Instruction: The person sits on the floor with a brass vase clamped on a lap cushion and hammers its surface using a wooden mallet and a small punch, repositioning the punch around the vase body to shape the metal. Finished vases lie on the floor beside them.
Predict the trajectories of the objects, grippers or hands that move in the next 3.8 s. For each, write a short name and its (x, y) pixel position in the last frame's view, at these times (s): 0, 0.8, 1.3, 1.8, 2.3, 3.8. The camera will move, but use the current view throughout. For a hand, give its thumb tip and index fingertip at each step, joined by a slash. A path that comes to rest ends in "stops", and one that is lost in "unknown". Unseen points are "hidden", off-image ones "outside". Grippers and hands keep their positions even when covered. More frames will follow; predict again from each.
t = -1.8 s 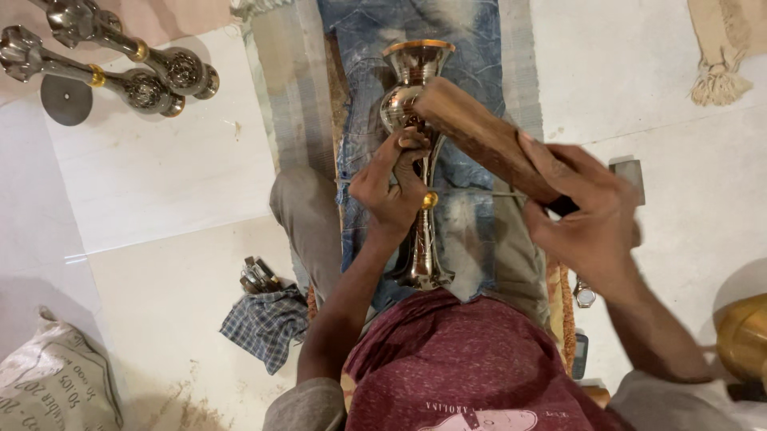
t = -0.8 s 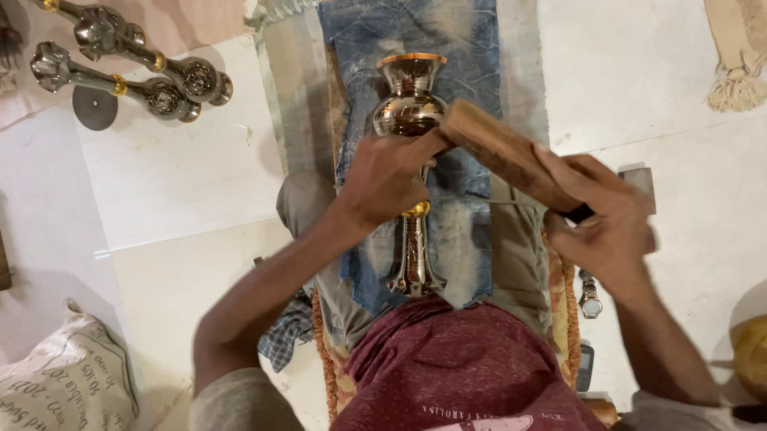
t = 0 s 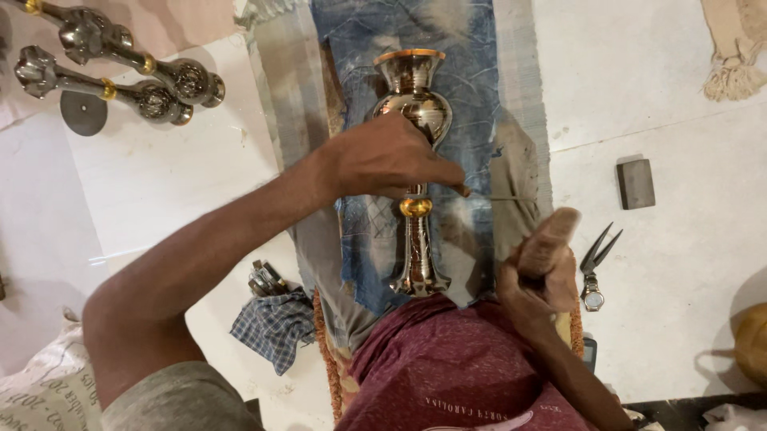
wooden mallet stick: (542, 257) (515, 224) (517, 213) (580, 257) (514, 216) (571, 152)
small metal punch: (448, 182) (456, 155) (452, 153) (420, 127) (455, 147) hidden
left hand: (440, 175)/(463, 175) (431, 146)/(468, 148) (432, 146)/(459, 147) (412, 129)/(427, 123) (430, 136)/(466, 139) (395, 147)/(399, 136)
right hand: (517, 249)/(520, 238) (511, 243)/(532, 205) (512, 241)/(529, 204) (515, 246)/(555, 236) (503, 251)/(532, 204) (588, 177)/(522, 129)

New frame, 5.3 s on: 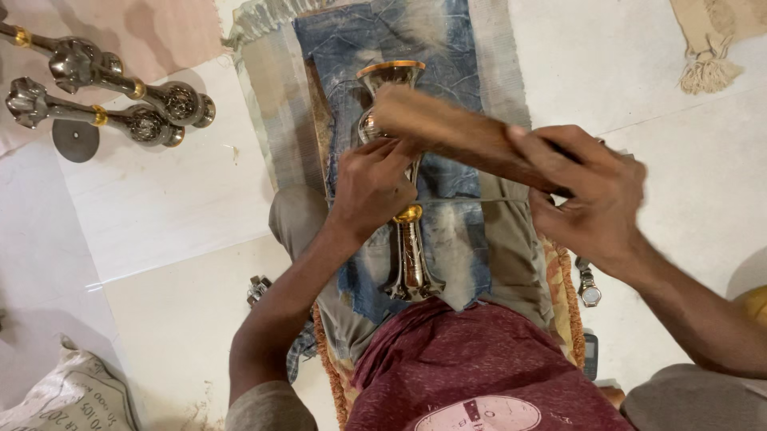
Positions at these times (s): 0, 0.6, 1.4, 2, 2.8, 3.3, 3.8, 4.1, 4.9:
wooden mallet stick: (509, 152) (507, 197) (538, 205) (531, 150) (535, 145) (505, 148) (520, 165) (529, 164) (521, 223)
small metal punch: hidden (433, 137) (445, 148) hidden hidden hidden hidden (395, 114) (454, 152)
left hand: (401, 165)/(421, 140) (401, 139)/(441, 123) (420, 138)/(454, 141) (390, 159)/(394, 133) (391, 158)/(387, 156) (393, 169)/(403, 154) (398, 168)/(415, 144) (399, 135)/(409, 119) (429, 139)/(468, 143)
right hand: (538, 183)/(517, 128) (498, 235)/(516, 182) (522, 234)/(543, 193) (562, 183)/(527, 133) (530, 166)/(454, 135) (532, 180)/(497, 132) (543, 188)/(536, 139) (549, 211)/(548, 149) (505, 239)/(524, 215)

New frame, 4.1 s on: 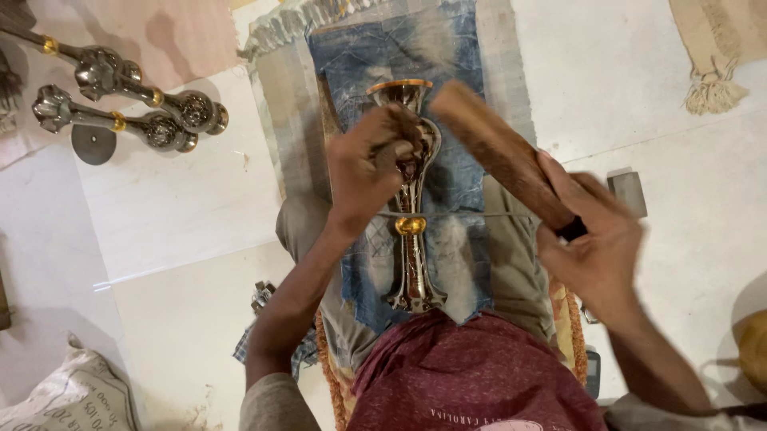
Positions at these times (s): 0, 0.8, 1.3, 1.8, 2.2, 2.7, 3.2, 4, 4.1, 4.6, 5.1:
wooden mallet stick: (533, 180) (524, 237) (584, 178) (569, 129) (546, 129) (549, 124) (536, 121) (541, 127) (540, 129) (561, 92) (520, 95)
small metal punch: (403, 127) (459, 165) (442, 141) hidden hidden hidden hidden (403, 107) (414, 106) (412, 128) hidden
left hand: (405, 148)/(416, 132) (434, 152)/(473, 157) (422, 136)/(453, 130) (402, 155)/(402, 132) (396, 159)/(400, 141) (393, 151)/(390, 133) (404, 156)/(406, 139) (396, 132)/(411, 95) (403, 139)/(415, 96) (400, 136)/(411, 114) (402, 147)/(404, 128)
right hand: (552, 226)/(552, 165) (509, 252)/(527, 229) (548, 229)/(566, 174) (590, 159)/(514, 104) (573, 147)/(475, 121) (568, 147)/(481, 109) (546, 147)/(446, 113) (564, 167)/(527, 89) (564, 169)/(529, 93) (577, 125)/(493, 80) (540, 128)/(429, 90)

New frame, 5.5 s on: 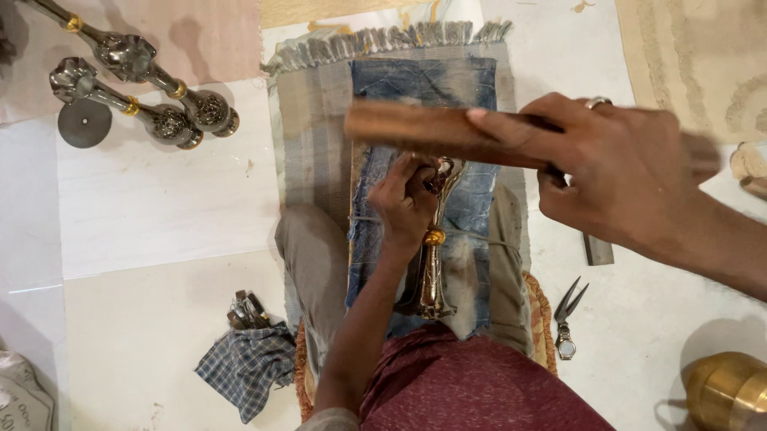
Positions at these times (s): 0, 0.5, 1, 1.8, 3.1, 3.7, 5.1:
wooden mallet stick: (536, 140) (545, 178) (540, 219) (562, 158) (446, 356) (518, 255) (554, 237)
small metal punch: hidden hidden (439, 158) hidden (408, 159) (422, 185) (467, 192)
left hand: (418, 167)/(426, 152) (433, 173)/(455, 146) (424, 160)/(440, 141) (425, 172)/(440, 156) (426, 175)/(418, 151) (418, 182)/(425, 171) (448, 190)/(473, 185)
right hand: (562, 164)/(489, 122) (570, 210)/(548, 158) (538, 248)/(552, 197) (564, 180)/(499, 141) (448, 344)/(456, 304) (504, 293)/(503, 272) (546, 271)/(562, 227)

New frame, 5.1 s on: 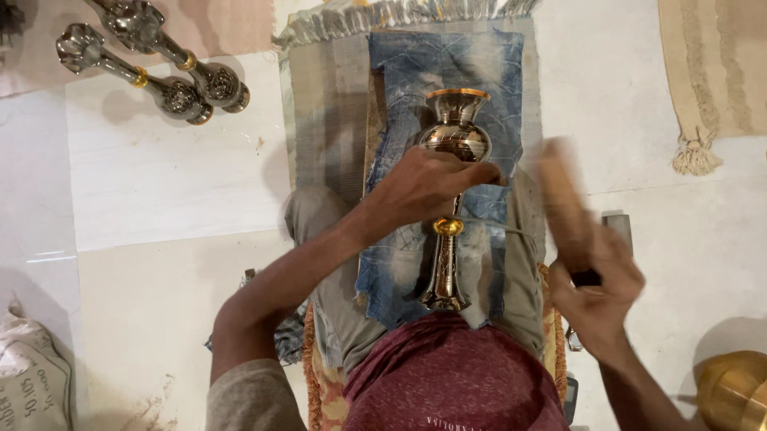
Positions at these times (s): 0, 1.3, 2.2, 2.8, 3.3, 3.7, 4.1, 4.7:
wooden mallet stick: (573, 227) (571, 240) (540, 196) (561, 195) (567, 256) (527, 255) (545, 266) (571, 222)
small metal punch: (484, 177) (480, 176) (449, 159) (471, 161) (486, 183) (499, 177) (492, 192) (485, 173)
left hand: (464, 175)/(490, 170) (459, 171)/(485, 168) (435, 167)/(448, 147) (447, 176)/(477, 155) (476, 168)/(502, 174) (483, 162)/(511, 165) (484, 170)/(515, 186) (460, 166)/(491, 167)
right hand: (561, 262)/(582, 217) (560, 267)/(599, 221) (546, 226)/(552, 168) (568, 229)/(581, 173) (556, 272)/(591, 244) (515, 289)/(541, 245) (536, 282)/(561, 252) (572, 254)/(595, 198)

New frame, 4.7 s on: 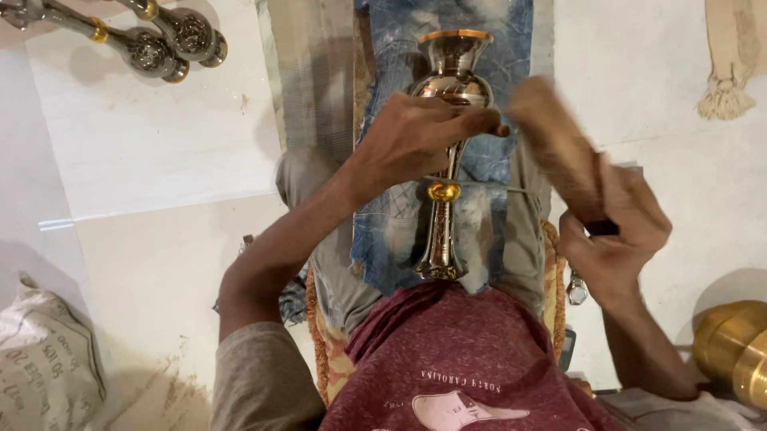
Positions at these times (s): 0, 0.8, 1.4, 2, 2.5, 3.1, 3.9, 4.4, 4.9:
wooden mallet stick: (580, 180) (561, 160) (604, 127) (543, 194) (553, 189) (611, 137) (582, 120) (609, 66) (617, 143)
small metal punch: (488, 128) (440, 102) (462, 109) (483, 115) (474, 122) (459, 115) (438, 105) (441, 100) (456, 115)
left hand: (461, 120)/(495, 121) (428, 106)/(438, 86) (423, 120)/(440, 93) (465, 110)/(493, 102) (464, 111)/(494, 117) (432, 124)/(447, 94) (435, 111)/(437, 89) (431, 113)/(440, 95) (454, 118)/(473, 101)
right hand: (579, 213)/(608, 153) (566, 192)/(560, 122) (605, 151)/(558, 109) (540, 227)/(559, 183) (558, 219)/(581, 182) (607, 153)/(564, 107) (598, 159)/(570, 84) (622, 104)/(564, 35) (632, 159)/(604, 110)

